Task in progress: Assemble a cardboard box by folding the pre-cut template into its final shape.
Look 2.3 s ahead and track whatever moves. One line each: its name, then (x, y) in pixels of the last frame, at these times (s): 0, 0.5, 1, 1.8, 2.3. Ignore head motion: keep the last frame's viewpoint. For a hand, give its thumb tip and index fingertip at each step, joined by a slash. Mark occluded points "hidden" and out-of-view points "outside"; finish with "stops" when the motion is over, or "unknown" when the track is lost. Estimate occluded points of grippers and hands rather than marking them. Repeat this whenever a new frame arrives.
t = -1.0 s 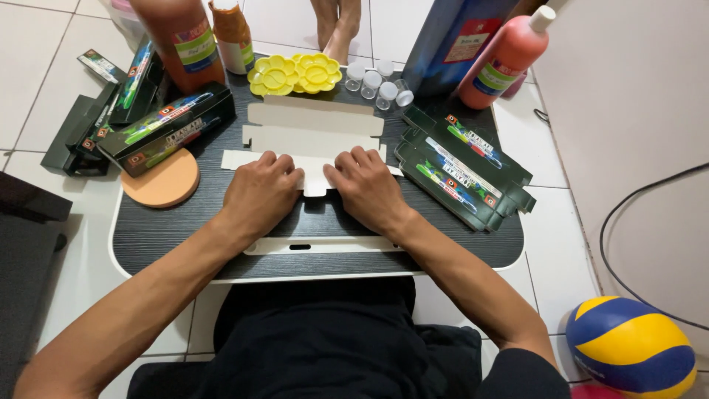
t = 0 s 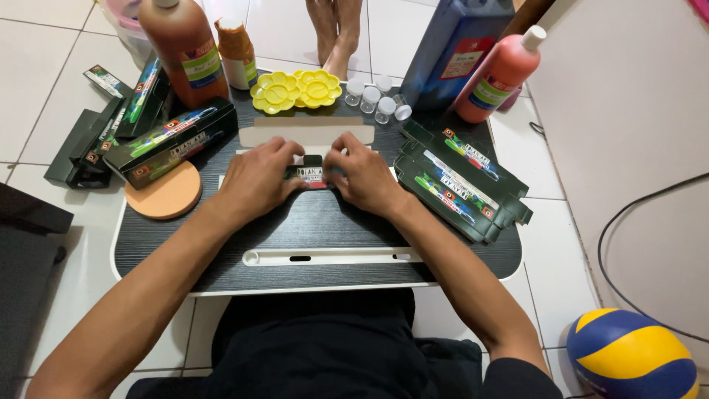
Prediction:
left hand: (304, 185)/(303, 155) (305, 202)/(302, 184) (304, 209)/(270, 197) (306, 208)/(279, 179) (320, 188)/(315, 155)
right hand: (324, 176)/(330, 167) (340, 198)/(332, 183) (343, 188)/(351, 180) (331, 202)/(346, 178) (336, 185)/(343, 161)

